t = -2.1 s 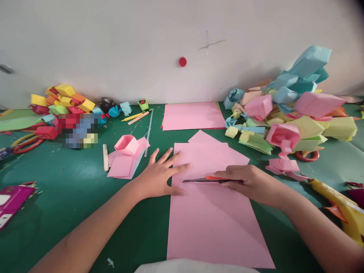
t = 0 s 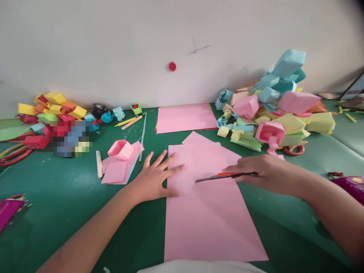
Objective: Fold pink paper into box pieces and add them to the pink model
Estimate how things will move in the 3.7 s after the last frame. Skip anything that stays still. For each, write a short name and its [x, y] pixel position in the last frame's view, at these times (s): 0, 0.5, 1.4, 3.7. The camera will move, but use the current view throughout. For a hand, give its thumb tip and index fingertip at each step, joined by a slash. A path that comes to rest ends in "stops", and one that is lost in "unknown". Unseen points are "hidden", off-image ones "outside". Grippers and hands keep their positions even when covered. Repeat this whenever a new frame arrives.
orange utility knife: [226, 175] [230, 174] [239, 173] [261, 170]
right hand: [235, 177]/[222, 173] [239, 176]/[225, 173] [250, 176]/[237, 174] [273, 171]/[257, 167]

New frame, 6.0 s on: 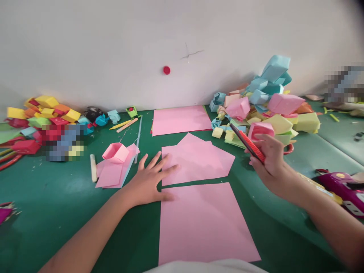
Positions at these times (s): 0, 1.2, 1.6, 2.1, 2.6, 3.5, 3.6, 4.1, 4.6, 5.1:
orange utility knife: hidden [216, 148] [230, 149] stops
pink paper sheet: [204, 221] [198, 209] [194, 200] [186, 195] [176, 177] [195, 169] stops
pink paper offcut strip: [192, 165] [193, 152] [200, 145] [204, 143] stops
left hand: [175, 199]/[179, 166] [171, 192]/[172, 160] [167, 183]/[165, 174] [161, 182]/[163, 176] [156, 165]/[156, 158] [178, 183]/[185, 167] [179, 182]/[187, 168] [178, 180]/[189, 164] [169, 183]/[180, 176] [167, 179]/[178, 175]

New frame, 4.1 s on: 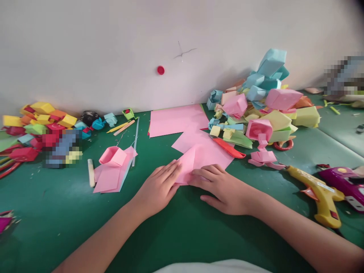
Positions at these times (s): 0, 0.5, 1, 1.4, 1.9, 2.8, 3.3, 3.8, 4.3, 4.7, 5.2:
left hand: [177, 182]/[186, 165] [168, 185]/[178, 178] [166, 181]/[177, 177] [163, 182]/[173, 180] [164, 184]/[173, 184] [164, 185]/[172, 184] [162, 181]/[171, 183] [159, 184]/[164, 185] [156, 190]/[163, 187] stops
right hand: [204, 198]/[188, 184] [207, 188]/[197, 187] [209, 184]/[200, 187] [211, 185]/[203, 189] [212, 186]/[205, 191] [212, 185]/[201, 189] [211, 184]/[203, 189] [212, 183]/[204, 189] [212, 183]/[204, 189] [210, 182]/[201, 187] [212, 184]/[203, 189]

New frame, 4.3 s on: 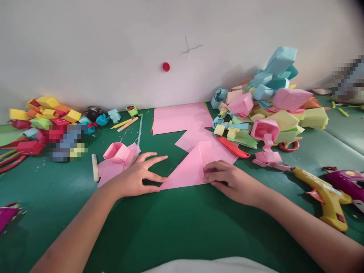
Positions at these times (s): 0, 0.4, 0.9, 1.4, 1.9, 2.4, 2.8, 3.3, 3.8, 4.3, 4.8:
orange utility knife: [233, 148] [233, 148] [233, 148] [233, 148] [233, 148] [233, 148] [233, 148] [233, 148] [228, 145] [229, 143] [231, 135]
pink paper sheet: [197, 168] [196, 168] [196, 168] [195, 167] [191, 168] [191, 171] [194, 169] [196, 176] [197, 212] [193, 201] [192, 201]
left hand: [158, 187]/[165, 184] [160, 185]/[166, 184] [160, 185]/[165, 184] [160, 186]/[165, 184] [161, 186]/[165, 186] [161, 185]/[165, 186] [160, 185]/[165, 188] [161, 192]/[160, 199] [185, 197]/[192, 185] [182, 179]/[204, 181] [180, 213]/[194, 193]
right hand: [215, 181]/[207, 187] [213, 180]/[204, 185] [215, 182]/[206, 187] [216, 182]/[208, 185] [190, 186]/[173, 174] [199, 166]/[185, 157] [205, 155]/[195, 147] [209, 158]/[202, 142] [232, 150]/[230, 134] [233, 140]/[224, 139] [233, 141]/[226, 136]

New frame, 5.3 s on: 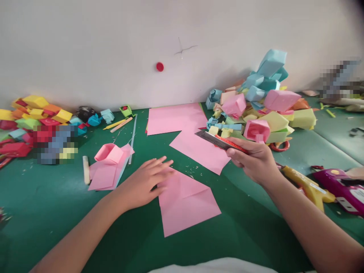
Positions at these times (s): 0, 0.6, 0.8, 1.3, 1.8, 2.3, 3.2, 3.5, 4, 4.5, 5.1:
orange utility knife: [225, 142] [212, 164] [208, 170] [193, 184] [193, 185] [192, 185] [194, 185] [196, 184] [198, 183] [201, 182] [203, 182]
pink paper sheet: [183, 202] [178, 195] [179, 191] [187, 189] stops
left hand: [166, 185]/[178, 174] [162, 182]/[173, 170] [164, 180]/[174, 168] [173, 178]/[181, 166] [174, 178]/[181, 166] [174, 180]/[181, 166] [175, 185]/[181, 165] stops
right hand: [227, 150]/[220, 142] [218, 171]/[209, 163] [215, 177]/[207, 169] [202, 189]/[190, 180] [202, 188]/[191, 180] [202, 189]/[191, 180] [202, 188]/[191, 181] [204, 187]/[192, 181] [206, 187]/[195, 181] [208, 185]/[197, 180] [211, 184]/[199, 179]

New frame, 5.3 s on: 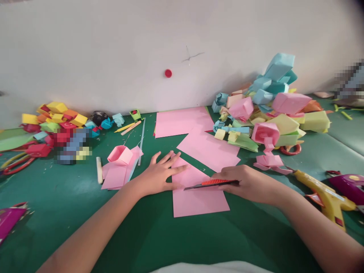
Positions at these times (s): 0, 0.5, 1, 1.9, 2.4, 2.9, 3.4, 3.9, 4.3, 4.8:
orange utility knife: [212, 183] [215, 182] [217, 181] [221, 179] [223, 179] [227, 177] [228, 177] [228, 178] [229, 177] [235, 177]
right hand: [220, 186]/[209, 181] [222, 186]/[211, 182] [223, 185]/[213, 180] [229, 185]/[218, 179] [231, 184]/[220, 178] [234, 182]/[223, 178] [236, 183]/[225, 178] [237, 183]/[226, 178] [238, 181]/[226, 176] [244, 182]/[232, 177]

